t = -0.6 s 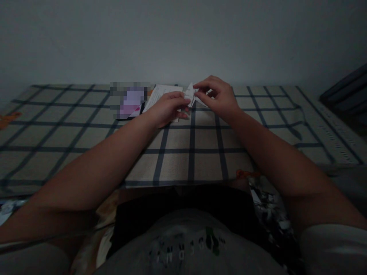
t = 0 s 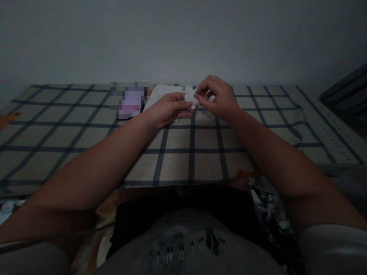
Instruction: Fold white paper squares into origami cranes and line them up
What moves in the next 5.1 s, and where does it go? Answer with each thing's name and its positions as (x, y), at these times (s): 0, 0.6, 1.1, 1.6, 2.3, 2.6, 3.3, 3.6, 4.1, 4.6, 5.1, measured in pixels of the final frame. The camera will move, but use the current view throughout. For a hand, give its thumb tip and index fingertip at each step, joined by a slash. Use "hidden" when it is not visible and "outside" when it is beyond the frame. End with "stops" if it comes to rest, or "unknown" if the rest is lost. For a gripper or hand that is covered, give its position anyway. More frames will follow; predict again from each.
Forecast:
white paper origami crane: (190, 98) (188, 98) (189, 97) (188, 93) (189, 92) (187, 91) (187, 91) (186, 91) (186, 93) (191, 96) (194, 97)
left hand: (194, 105)/(193, 102) (190, 102)/(190, 101) (196, 99)/(192, 102) (195, 97)/(192, 99) (196, 95)/(192, 98) (194, 93)/(189, 97) (194, 93)/(190, 94) (194, 92)/(191, 94) (193, 95)/(188, 96) (196, 106)/(192, 104) (193, 100)/(188, 94)

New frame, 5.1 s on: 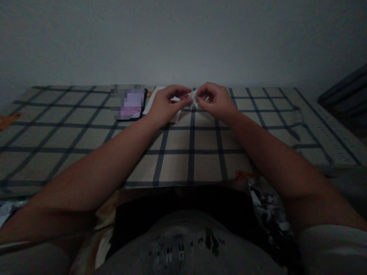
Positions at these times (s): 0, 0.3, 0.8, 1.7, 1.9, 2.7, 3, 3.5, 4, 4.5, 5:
left hand: (193, 102)/(187, 95) (194, 104)/(189, 97) (195, 103)/(187, 101) (192, 100)/(186, 98) (191, 93)/(184, 94) (191, 97)/(187, 96) (193, 99)/(186, 99) (194, 102)/(189, 102) (193, 91)/(188, 103) (194, 93)/(190, 101) (188, 91)/(185, 98)
right hand: (191, 100)/(197, 99) (194, 96)/(197, 97) (193, 100)/(197, 99) (194, 97)/(197, 97) (196, 94)/(198, 93) (195, 94)/(197, 96) (197, 88)/(200, 98) (191, 99)/(199, 103) (192, 94)/(201, 100) (188, 99)/(196, 103) (192, 92)/(196, 92)

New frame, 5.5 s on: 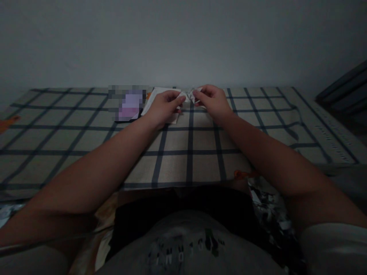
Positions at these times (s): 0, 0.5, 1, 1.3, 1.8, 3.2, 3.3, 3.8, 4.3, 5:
white paper origami crane: (189, 96) (189, 95) (190, 96) (189, 94) (189, 93) (230, 88) (230, 88) (227, 92) stops
left hand: (188, 96)/(184, 101) (187, 96)/(184, 99) (186, 96)/(181, 98) (183, 95)/(181, 94) (178, 93)/(181, 90) (179, 95)/(180, 93) (179, 94)/(180, 93) (176, 94)/(178, 91) (159, 85)/(158, 79) (165, 85)/(164, 78)
right hand: (190, 90)/(194, 95) (192, 92)/(193, 88) (191, 90)/(193, 91) (193, 89)/(193, 86) (199, 91)/(197, 87) (242, 89)/(241, 84) (241, 88)/(239, 84) (242, 88)/(241, 87) (230, 59)/(223, 58) (172, 107)/(172, 110)

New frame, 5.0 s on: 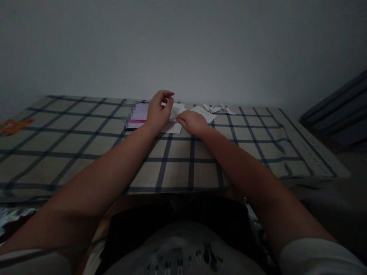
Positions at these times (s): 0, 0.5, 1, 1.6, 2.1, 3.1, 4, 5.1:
white printed paper sheet: (175, 114) (175, 110) (173, 106) (177, 107) (174, 110) (182, 109) (188, 110) (187, 108)
left hand: (173, 101)/(173, 95) (179, 110)/(182, 108) (180, 122)/(178, 116) (179, 122)/(171, 113) (180, 122)/(175, 114) (184, 124)/(177, 114) (187, 124)/(174, 117) (187, 123)/(172, 115)
right hand: (177, 119)/(176, 121) (181, 108)/(185, 113) (181, 112)/(180, 110) (184, 107)/(185, 114) (176, 112)/(181, 120) (183, 105)/(183, 110) (200, 102)/(199, 107) (199, 102)/(200, 107)

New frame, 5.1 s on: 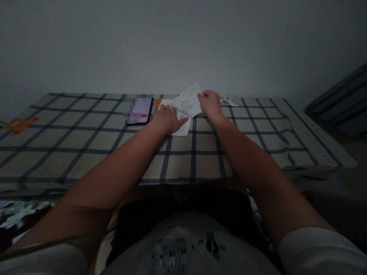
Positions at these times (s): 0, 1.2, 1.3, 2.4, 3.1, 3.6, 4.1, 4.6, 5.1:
white printed paper sheet: (187, 101) (186, 99) (186, 100) (194, 92) (197, 84) (172, 94) (171, 95) (178, 97) (176, 97)
left hand: (188, 117)/(173, 109) (184, 113)/(166, 105) (184, 113)/(166, 105) (186, 115)/(175, 104) (183, 110)/(174, 101) (164, 82)/(176, 89) (168, 87)/(175, 88) (181, 99)/(182, 96) (180, 104)/(182, 91)
right hand: (199, 94)/(200, 99) (198, 95)/(199, 100) (199, 94)/(200, 99) (206, 83)/(206, 93) (210, 78)/(207, 88) (179, 107)/(177, 108) unknown

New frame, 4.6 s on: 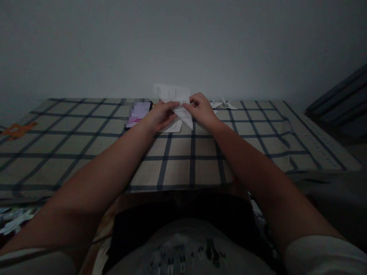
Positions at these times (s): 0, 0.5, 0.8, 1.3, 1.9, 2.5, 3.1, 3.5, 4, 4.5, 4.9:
right hand: (182, 105)/(188, 105) (183, 104)/(186, 103) (184, 104)/(187, 103) (186, 102)/(187, 103) (186, 102)/(187, 103) (187, 101)/(188, 102) (188, 98)/(187, 102) (187, 100)/(187, 103) stops

